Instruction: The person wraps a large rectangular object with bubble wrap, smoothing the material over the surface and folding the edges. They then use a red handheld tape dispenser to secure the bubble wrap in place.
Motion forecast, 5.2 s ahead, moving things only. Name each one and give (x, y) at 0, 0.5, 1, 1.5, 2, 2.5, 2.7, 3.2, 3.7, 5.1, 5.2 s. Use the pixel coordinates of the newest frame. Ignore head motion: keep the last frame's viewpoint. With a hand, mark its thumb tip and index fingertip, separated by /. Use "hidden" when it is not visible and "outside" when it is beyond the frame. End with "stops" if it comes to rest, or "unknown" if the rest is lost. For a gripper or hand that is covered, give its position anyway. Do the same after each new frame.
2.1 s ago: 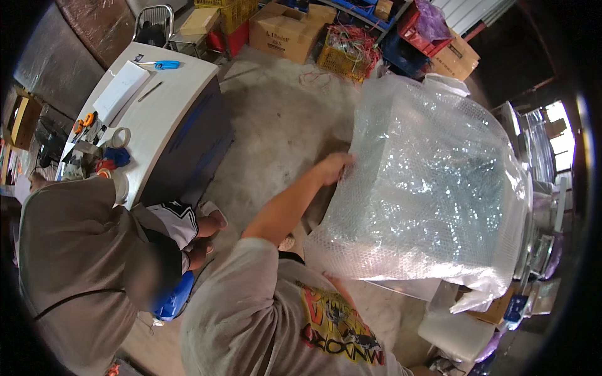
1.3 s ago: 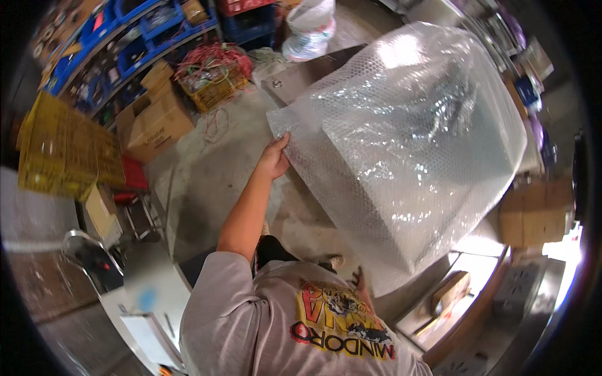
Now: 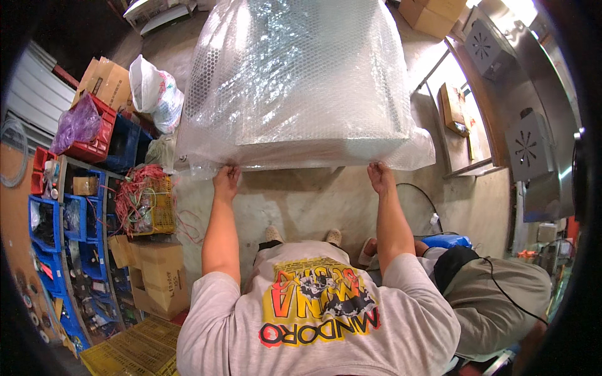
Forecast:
large bubble wrap sheet: (296, 66) (296, 73) (295, 81) (282, 77) (271, 75) (252, 73) (252, 73) (252, 73) (252, 73) (283, 46) (288, 40)
left hand: (229, 167)/(229, 164) (225, 172)/(224, 169) (222, 173)/(223, 169) (213, 171)/(217, 168) (216, 185)/(218, 185) (298, 227)/(303, 231) (365, 235)/(364, 241) (411, 181)/(406, 186) (391, 77)/(387, 82) (367, 2)/(368, 9) outside
right hand: (379, 163)/(378, 161) (380, 165)/(379, 163) (379, 165)/(378, 163) (387, 169)/(379, 164) (411, 182)/(408, 181) (423, 169)/(422, 170) (426, 145)/(423, 145) (434, 80)/(431, 83) (441, 77)/(440, 78) outside outside

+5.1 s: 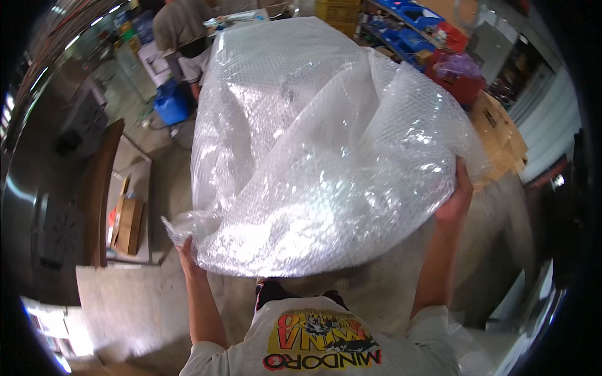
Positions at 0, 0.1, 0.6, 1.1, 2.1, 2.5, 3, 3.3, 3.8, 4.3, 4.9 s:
large bubble wrap sheet: (315, 146) (308, 138) (283, 131) (290, 122) (287, 142) (293, 150) (302, 136) (302, 136) (286, 129) (259, 120) (258, 95)
left hand: (192, 235)/(195, 225) (181, 260)/(181, 247) (206, 286)/(201, 273) (270, 254)/(266, 249) (269, 248)/(266, 247) (280, 259)/(276, 255) (234, 311)/(234, 310) (225, 278)/(228, 277) (234, 245)/(236, 237) (201, 179)/(209, 177) (238, 105)/(239, 108)
right hand: (459, 162)/(447, 149) (469, 164)/(458, 154) (450, 193)/(440, 187) (397, 209)/(393, 207) (385, 213)/(383, 211) (393, 208)/(387, 208) (385, 246)/(385, 247) (365, 273)/(369, 271) (264, 296)/(274, 293) (213, 202)/(222, 201) (238, 150)/(240, 150)

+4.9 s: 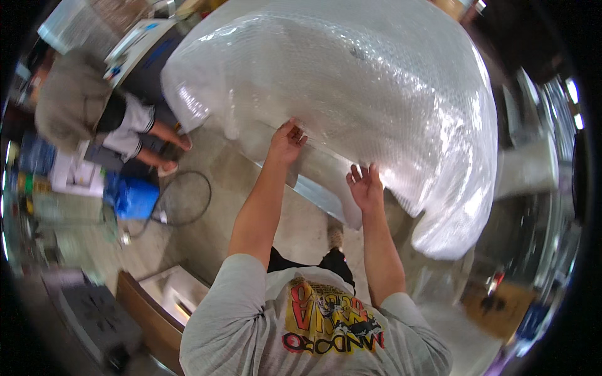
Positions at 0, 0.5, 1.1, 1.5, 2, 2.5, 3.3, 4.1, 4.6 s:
large bubble wrap sheet: (353, 89) (338, 87) (350, 87) (351, 87) (349, 92) (343, 93) (341, 101) (310, 91) (268, 82)
left hand: (292, 121)/(294, 124) (292, 124)/(291, 125) (293, 123)/(292, 122) (293, 123)/(289, 126) (288, 131)/(288, 132) (295, 133)/(295, 132) (297, 130)/(295, 129) (198, 122)/(202, 125) (154, 90)/(156, 86)
right hand: (373, 167)/(369, 165) (372, 163)/(368, 163) (365, 164)/(366, 162) (365, 163)/(366, 164) (364, 172)/(361, 177) (365, 174)/(362, 177) (366, 167)/(366, 170) (386, 169)/(383, 166) (400, 182)/(395, 176)

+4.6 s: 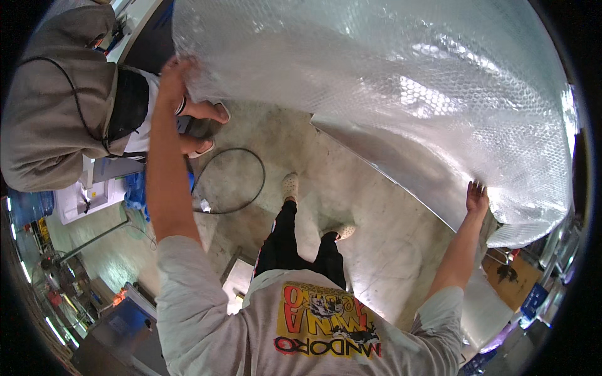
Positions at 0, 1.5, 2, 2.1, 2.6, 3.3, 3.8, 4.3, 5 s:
large bubble wrap sheet: (409, 75) (430, 79) (433, 92) (431, 99) (437, 95) (474, 115) (485, 106) (518, 150) (504, 141)
left hand: (197, 65)/(199, 58) (207, 7)/(208, 10) (219, 17)/(211, 16) (214, 15)/(210, 14) (213, 43)/(215, 40) (410, 126)/(408, 124) (399, 118)/(400, 116) (397, 114)/(395, 107) (376, 96)/(380, 97)
right hand: (485, 186)/(482, 180) (490, 187)/(486, 180) (485, 189)/(482, 183) (483, 188)/(479, 183) (476, 180)/(474, 180) (478, 238)/(469, 226) (497, 245)/(483, 240) (526, 228)/(525, 224) (505, 226)/(498, 215)

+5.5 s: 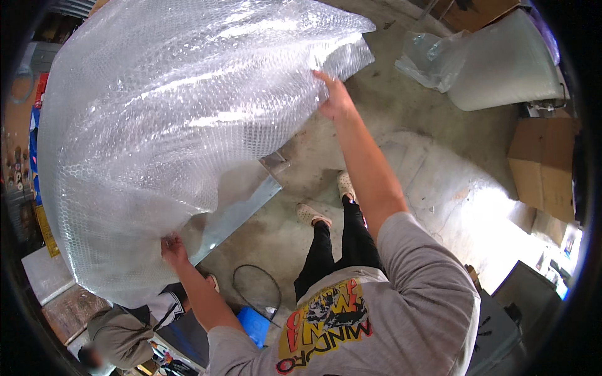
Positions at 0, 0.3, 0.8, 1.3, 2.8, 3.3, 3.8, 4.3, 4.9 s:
large bubble wrap sheet: (169, 108) (165, 115) (169, 135) (178, 157) (131, 215) (135, 217) (126, 214) (119, 214) (110, 219)
left hand: (160, 239)/(161, 233) (162, 239)/(163, 234) (164, 240)/(164, 237) (168, 235)/(168, 236) (159, 277)/(159, 272) (156, 275)/(155, 272) (149, 273)/(148, 272) (149, 290)/(154, 283) (126, 257)/(133, 248)
right hand: (320, 68)/(314, 65) (314, 51)/(311, 50) (320, 36)/(327, 42) (330, 25)/(328, 28) (184, 196)/(185, 194) (190, 190)/(192, 185) (196, 185)/(198, 180) (203, 202)/(211, 191) (133, 280)/(147, 271)

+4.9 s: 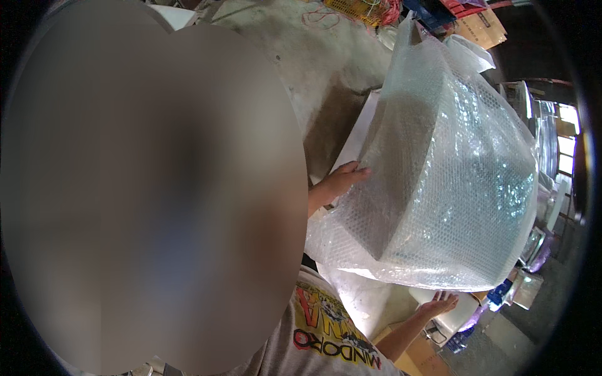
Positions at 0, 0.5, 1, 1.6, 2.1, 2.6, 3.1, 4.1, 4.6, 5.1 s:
large bubble wrap sheet: (437, 174) (442, 180) (434, 174) (425, 173) (436, 175) (434, 171) (440, 176) (426, 145) stops
left hand: (366, 174)/(363, 170) (371, 160)/(364, 167) (365, 154)/(359, 159) (354, 166)/(353, 172) (358, 162)/(356, 165) (337, 215)/(337, 212) (361, 165)/(356, 165) (276, 228)/(271, 219) (349, 263)/(342, 258) (389, 272)/(384, 268)
right hand: (456, 294)/(456, 294) (463, 301)/(463, 302) (451, 301)/(451, 298) (442, 308)/(441, 303) (440, 284)/(448, 273) (366, 240)/(381, 221) (333, 264)/(340, 240) (352, 299)/(347, 296) (399, 305)/(395, 304) (425, 292)/(421, 291)

